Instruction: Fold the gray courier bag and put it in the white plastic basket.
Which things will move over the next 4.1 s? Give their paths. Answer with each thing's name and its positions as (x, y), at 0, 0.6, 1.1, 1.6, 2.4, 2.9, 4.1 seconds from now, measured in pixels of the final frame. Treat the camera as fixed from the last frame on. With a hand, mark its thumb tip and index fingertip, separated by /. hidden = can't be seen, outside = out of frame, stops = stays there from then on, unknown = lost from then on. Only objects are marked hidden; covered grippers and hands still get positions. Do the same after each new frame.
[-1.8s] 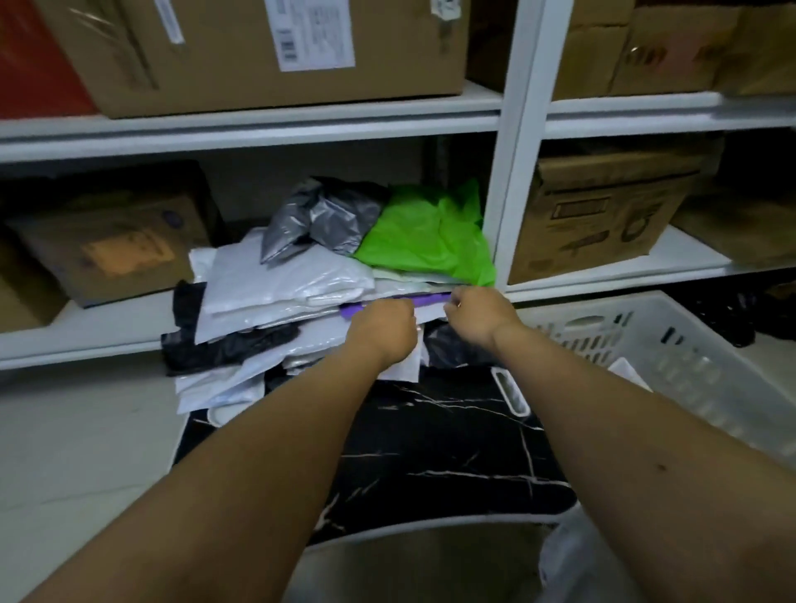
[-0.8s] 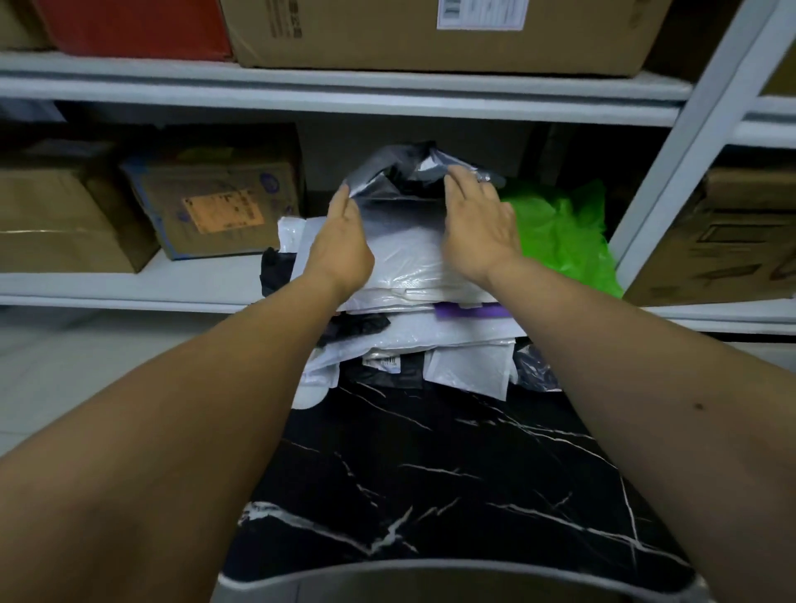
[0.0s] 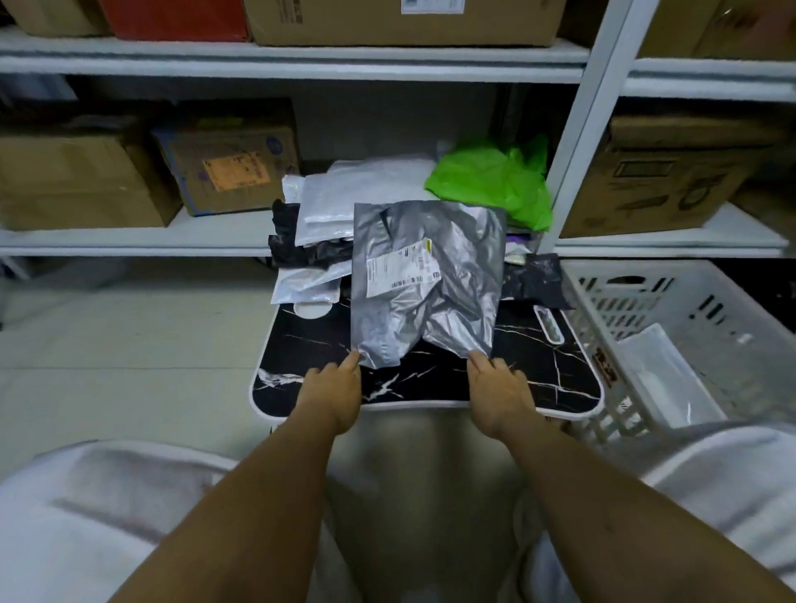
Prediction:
gray courier bag: (427, 280) (420, 322) (423, 329) (419, 334) (420, 357) stops
left hand: (347, 390)/(357, 363) (337, 398)/(340, 397) (416, 364)/(409, 331) (424, 346)/(413, 317) (416, 334)/(409, 307) (408, 310)/(400, 296) (407, 358)/(394, 333)
right hand: (478, 388)/(468, 358) (482, 394)/(484, 394) (420, 376)/(431, 364) (424, 336)/(426, 329) (418, 332)/(421, 312) (422, 308)/(430, 295) (418, 356)/(428, 330)

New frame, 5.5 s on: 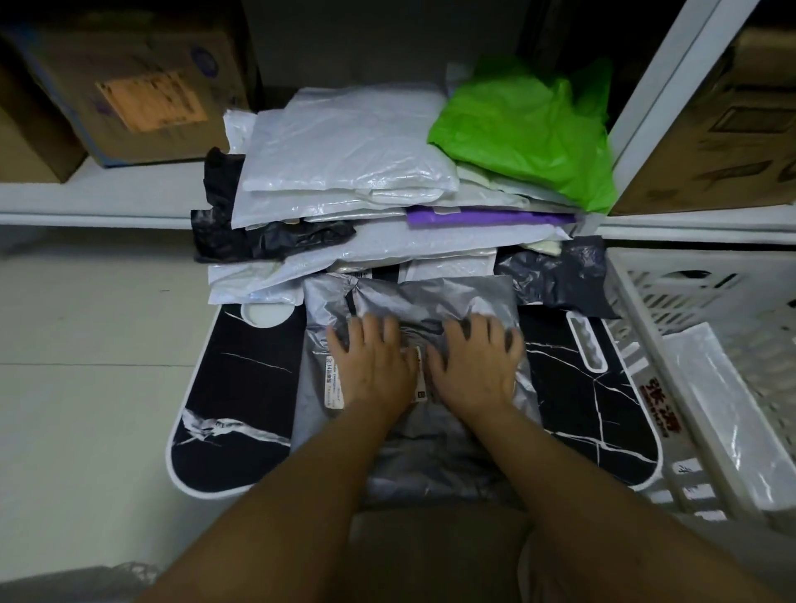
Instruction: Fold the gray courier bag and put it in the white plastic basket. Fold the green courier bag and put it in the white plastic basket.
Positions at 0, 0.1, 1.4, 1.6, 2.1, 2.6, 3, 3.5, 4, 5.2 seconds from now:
gray courier bag: (419, 379) (418, 383) (415, 390) (416, 387) (423, 398) (564, 390) outside outside (775, 521) (774, 476)
left hand: (412, 342)/(394, 315) (415, 333)/(399, 292) (388, 415)/(367, 372) (368, 411)/(348, 370) (315, 381)/(291, 378) (414, 326)/(406, 319) outside/(764, 335) (786, 447)/(760, 453) (724, 533)/(690, 510) (772, 369)/(775, 343)
right hand: (429, 343)/(444, 321) (420, 336)/(437, 298) (408, 416)/(422, 381) (419, 417)/(431, 385) (514, 377)/(540, 379) (649, 290)/(632, 293) outside outside outside (768, 396)/(768, 405)

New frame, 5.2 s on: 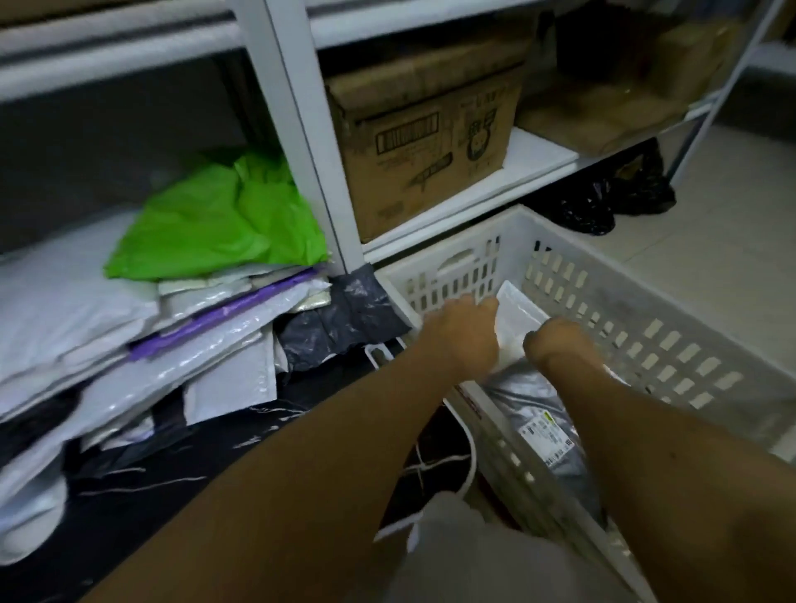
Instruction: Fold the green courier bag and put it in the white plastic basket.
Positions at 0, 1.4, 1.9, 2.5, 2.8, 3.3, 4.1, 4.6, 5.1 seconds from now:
green courier bag: (224, 224) (279, 252) (327, 411) (301, 445) (314, 459) (311, 455) (306, 463) (305, 464) (308, 470)
left hand: (493, 329)/(491, 303) (66, 356)/(139, 388) (75, 564)/(91, 566) (104, 542)/(76, 502) (136, 561)/(117, 517) (154, 510)/(141, 467) (200, 539)/(160, 507) (215, 539)/(170, 508) (222, 478)/(191, 444)
right hand: (534, 333)/(544, 337) (154, 458)/(170, 401) outside (127, 592)/(147, 531) outside/(183, 554) (164, 516)/(164, 474) (237, 534)/(275, 475) (248, 542)/(285, 487) (239, 479)/(253, 420)

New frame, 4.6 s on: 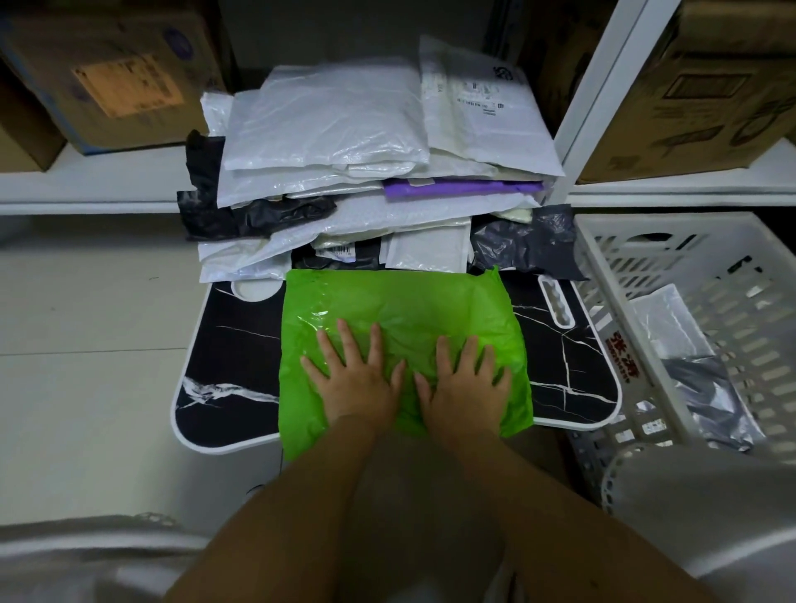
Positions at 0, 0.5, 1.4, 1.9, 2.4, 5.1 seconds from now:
green courier bag: (404, 354) (404, 349) (401, 350) (398, 356) (424, 360) (688, 340)
left hand: (403, 356)/(372, 320) (418, 318)/(397, 283) (359, 318)/(330, 293) (284, 342)/(257, 354) (303, 349)/(287, 350) (661, 297)/(648, 291)
right hand: (421, 372)/(446, 351) (424, 326)/(442, 289) (431, 324)/(485, 298) (498, 334)/(525, 327) (542, 310)/(534, 307) (641, 290)/(661, 280)

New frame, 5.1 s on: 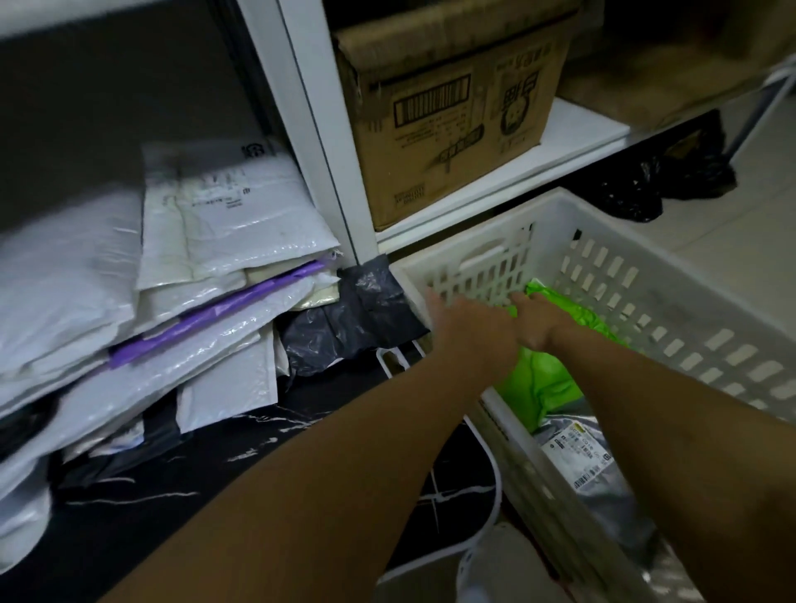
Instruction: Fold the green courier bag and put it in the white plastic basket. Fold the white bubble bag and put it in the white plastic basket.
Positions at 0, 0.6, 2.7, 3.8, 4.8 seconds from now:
green courier bag: (547, 361) hidden (557, 345) stops
white bubble bag: (62, 280) (62, 280) (258, 474) (247, 485) (254, 493)
left hand: (492, 333)/(482, 327) (181, 340)/(172, 314) outside outside/(149, 561) (168, 537)/(135, 494)
right hand: (489, 315)/(508, 289) (249, 284)/(277, 293) (302, 439)/(291, 420) outside/(229, 540) (177, 536)/(184, 472)

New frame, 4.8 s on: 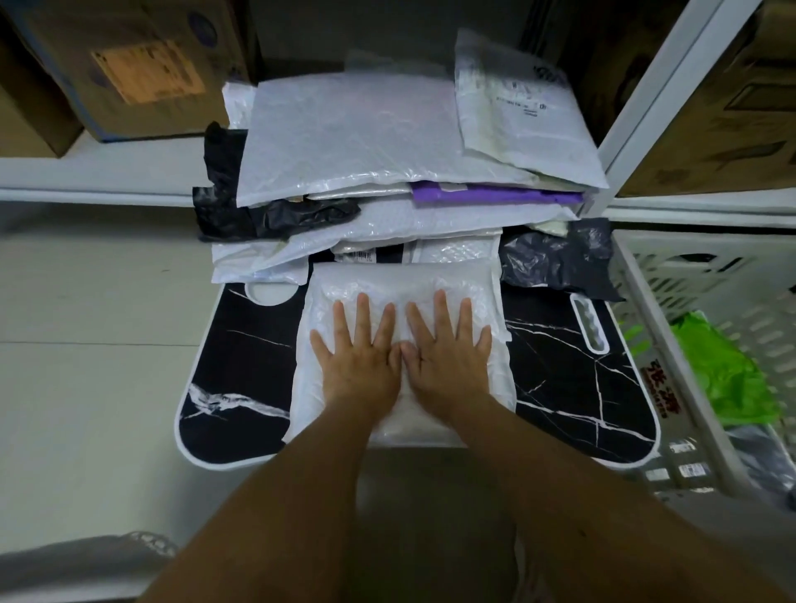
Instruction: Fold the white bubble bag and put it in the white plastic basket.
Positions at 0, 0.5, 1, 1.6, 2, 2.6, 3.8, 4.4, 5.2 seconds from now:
white bubble bag: (403, 352) (402, 351) (405, 355) (402, 357) (403, 357) (403, 354) (401, 359) (474, 360) outside
left hand: (398, 339)/(385, 299) (392, 331)/(385, 311) (392, 301)/(384, 270) (380, 344)/(366, 307) (390, 377)/(369, 336) (407, 327)/(387, 301) (313, 350)/(279, 340) (337, 351)/(334, 337) (792, 370)/(777, 388)
right hand: (407, 341)/(413, 303) (402, 330)/(411, 305) (400, 295)/(407, 269) (401, 346)/(413, 313) (399, 382)/(408, 345) (415, 334)/(435, 312) (494, 340)/(521, 340) (573, 326)/(553, 324) outside

